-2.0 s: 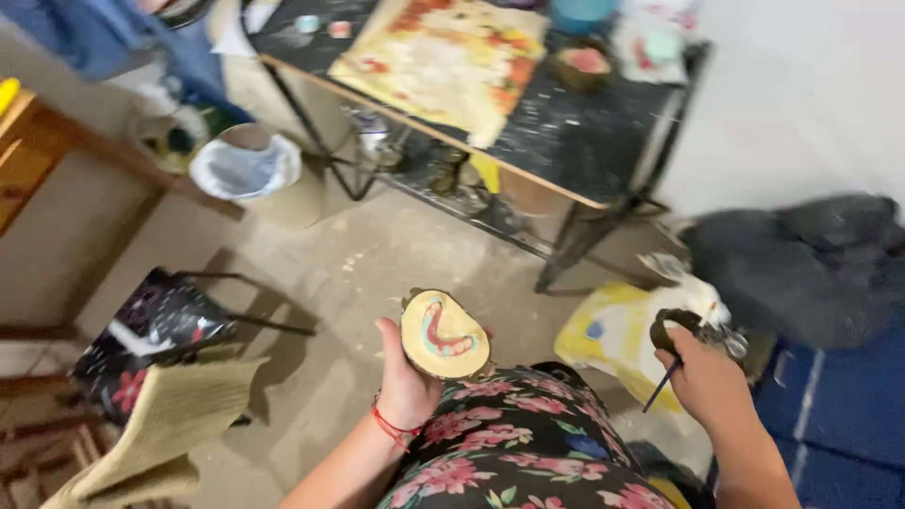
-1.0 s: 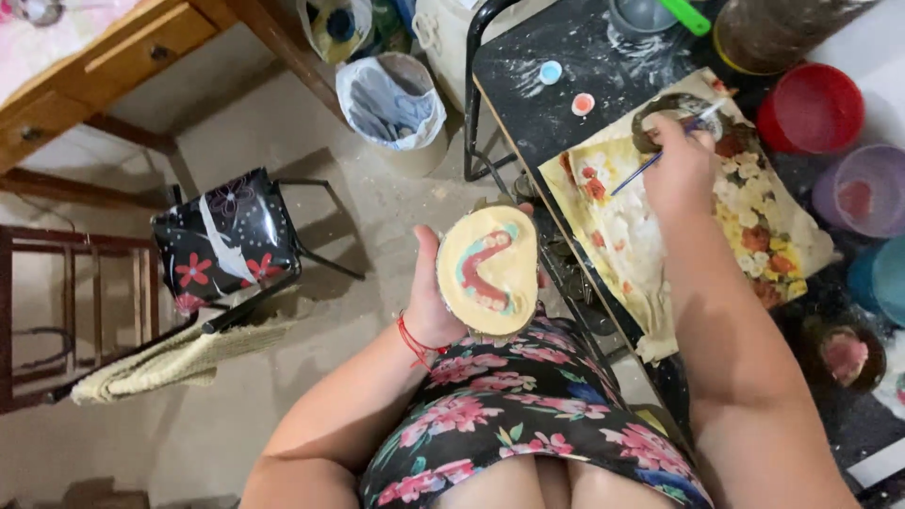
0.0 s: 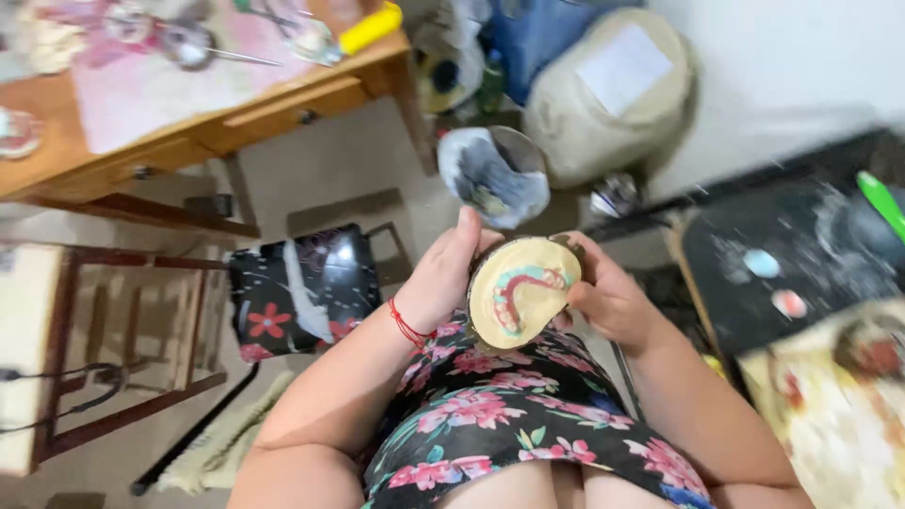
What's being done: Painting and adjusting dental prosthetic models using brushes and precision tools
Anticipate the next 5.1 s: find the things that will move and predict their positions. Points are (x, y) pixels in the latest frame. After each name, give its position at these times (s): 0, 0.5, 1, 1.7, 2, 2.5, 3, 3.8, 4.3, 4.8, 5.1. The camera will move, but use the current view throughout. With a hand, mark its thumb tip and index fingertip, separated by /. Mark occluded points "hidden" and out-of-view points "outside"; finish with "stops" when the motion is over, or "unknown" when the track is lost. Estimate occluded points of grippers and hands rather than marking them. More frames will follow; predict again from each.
dental flask half with yellow plaster and wax denture: (522, 290) (289, 197) (244, 143) outside outside outside outside outside outside outside outside
yellow utility knife: (359, 33) (359, 33) (375, 43) outside outside outside outside outside outside outside outside
left hand: (471, 211)/(505, 274) (324, 225)/(268, 154) (290, 171)/(212, 112) (514, 28)/outside outside outside outside outside outside outside outside
right hand: (575, 296)/(544, 252) (350, 199)/(325, 174) (376, 56)/(357, 46) (547, 11)/outside (565, 13)/outside outside outside outside outside outside outside

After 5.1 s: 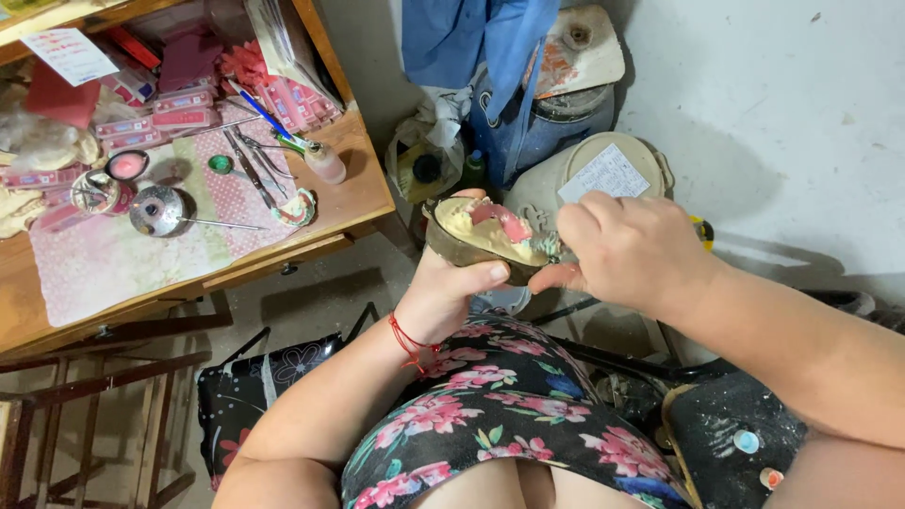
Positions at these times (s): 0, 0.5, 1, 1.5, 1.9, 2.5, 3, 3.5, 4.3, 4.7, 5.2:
dental flask half with yellow plaster and wax denture: (486, 238) (482, 223) (474, 236) (477, 225) (476, 230) (489, 228) (479, 217) (474, 214) (478, 230) (475, 228) (474, 218)
yellow utility knife: (625, 243) (578, 235) (552, 237) (537, 228) (531, 224) (554, 195) (562, 236) (596, 217) (520, 248) (519, 238) (523, 236)
left hand: (509, 270)/(484, 193) (514, 274)/(469, 173) (504, 284)/(428, 180) (510, 261)/(433, 179) (503, 271)/(440, 180) (509, 269)/(463, 174) (502, 254)/(450, 170) (488, 261)/(438, 169) (506, 292)/(461, 182) (518, 278)/(465, 190) (502, 259)/(459, 184)
right hand: (525, 286)/(592, 242) (555, 256)/(586, 228) (562, 234)/(552, 274) (542, 225)/(553, 264) (539, 221)/(550, 257) (539, 187)/(539, 194) (535, 214)/(549, 196) (595, 225)/(587, 205) (475, 293)/(539, 236) (481, 272)/(545, 235) (490, 247)/(539, 231)

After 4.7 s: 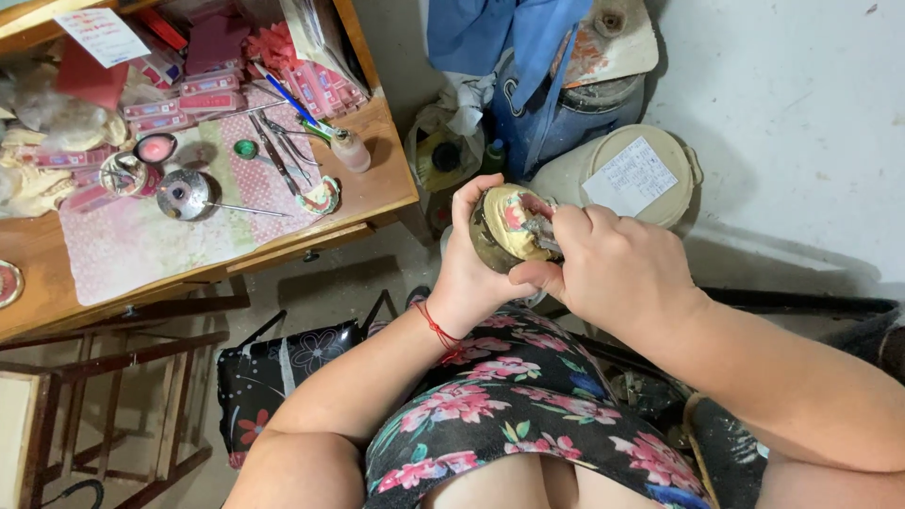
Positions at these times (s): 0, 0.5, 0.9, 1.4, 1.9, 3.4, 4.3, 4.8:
dental flask half with yellow plaster and wax denture: (512, 226) (507, 214) (514, 209) (509, 213) (526, 210) (505, 222) (504, 228) (504, 237)
yellow utility knife: (554, 238) (557, 235) (562, 222) (555, 227) (578, 272) (557, 259) (536, 255) (577, 237)
left hand: (555, 279)/(502, 186) (535, 258)/(493, 179) (544, 253)/(491, 158) (543, 256)/(497, 163) (548, 234)/(495, 172) (454, 219)/(514, 189) (461, 224)/(518, 201) (446, 227)/(518, 203)
right hand: (513, 271)/(580, 235) (522, 245)/(573, 231) (526, 253)/(594, 225) (530, 247)/(584, 232) (569, 221)/(550, 236) (565, 260)/(566, 276) (545, 258)/(538, 288) (531, 247)/(555, 238)

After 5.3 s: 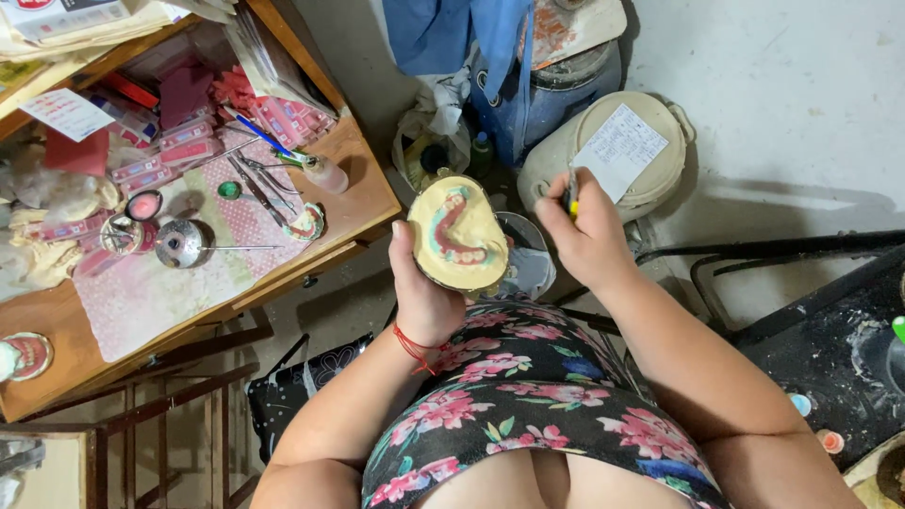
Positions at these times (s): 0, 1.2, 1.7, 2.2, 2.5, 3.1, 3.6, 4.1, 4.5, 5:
dental flask half with yellow plaster and wax denture: (458, 235) (486, 273) (475, 251) (461, 250) (436, 278) (305, 396) (222, 382) (196, 325) (205, 352) (334, 298)
yellow utility knife: (573, 202) (601, 196) (584, 218) (583, 231) (565, 244) (380, 212) (355, 203) (369, 201) stops
left hand: (396, 213)/(476, 199) (442, 245)/(516, 247) (416, 241)/(499, 247) (411, 275)/(478, 250) (462, 368)/(417, 224) (270, 446)/(302, 372) (180, 428)/(230, 353) (144, 357)/(202, 289) (130, 380)/(214, 299) (270, 273)/(362, 272)
right hand: (542, 200)/(553, 193) (575, 191)/(572, 185) (585, 233)/(567, 195) (564, 240)/(593, 248) (563, 263)/(553, 231) (376, 226)/(372, 207) (355, 219)/(344, 202) (367, 249)/(386, 251) (477, 261)/(481, 266) (451, 267)/(456, 241)

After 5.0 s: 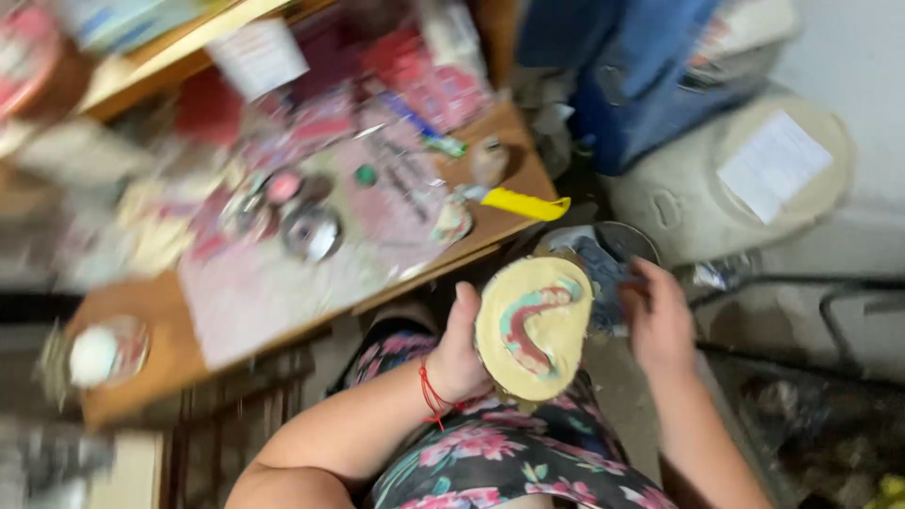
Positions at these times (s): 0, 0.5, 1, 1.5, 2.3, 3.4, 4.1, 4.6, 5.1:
dental flask half with yellow plaster and wax denture: (534, 327) (536, 395) (390, 395) (278, 324) (251, 314) (260, 315) (264, 306) (263, 306) (256, 311)
waste bin with plastic liner: (601, 271) (601, 271) (585, 287) (532, 302) stops
thin metal wax spatula: (370, 251) (370, 251) (370, 251) (369, 255) (327, 261) (339, 255) stops
left hand: (460, 291)/(561, 295) (503, 357)/(564, 376) (354, 376)/(409, 377) (275, 371)/(288, 313) (238, 357)/(262, 284) (251, 355)/(268, 288) (265, 344)/(263, 282) (264, 345)/(261, 282) (252, 355)/(250, 276)
right hand: (630, 293)/(636, 261) (611, 396)/(623, 371) (572, 355)/(586, 331) (377, 263)/(377, 260) (312, 262)/(318, 250) (335, 252)/(334, 249) stops

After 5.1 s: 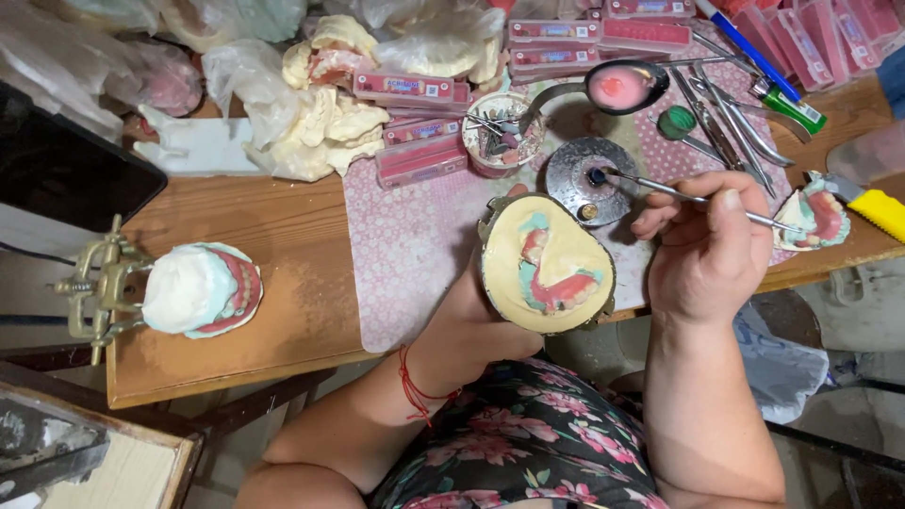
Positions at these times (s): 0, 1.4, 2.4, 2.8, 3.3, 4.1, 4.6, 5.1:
thin metal wax spatula: (699, 199) (698, 200) (703, 200) (704, 201) (704, 201) (703, 202) (692, 312) (670, 311)
left hand: (546, 345)/(522, 202) (543, 338)/(526, 214) (553, 347)/(539, 223) (555, 348)/(539, 225) (559, 351)/(543, 228) (555, 346)/(544, 228) (560, 343)/(548, 234) (559, 343)/(556, 233)
right hand: (724, 190)/(692, 190) (726, 193)/(687, 187) (733, 191)/(689, 187) (734, 194)/(690, 187) (735, 193)/(690, 187) (729, 194)/(690, 192) (714, 327)/(672, 303) (689, 327)/(653, 308)

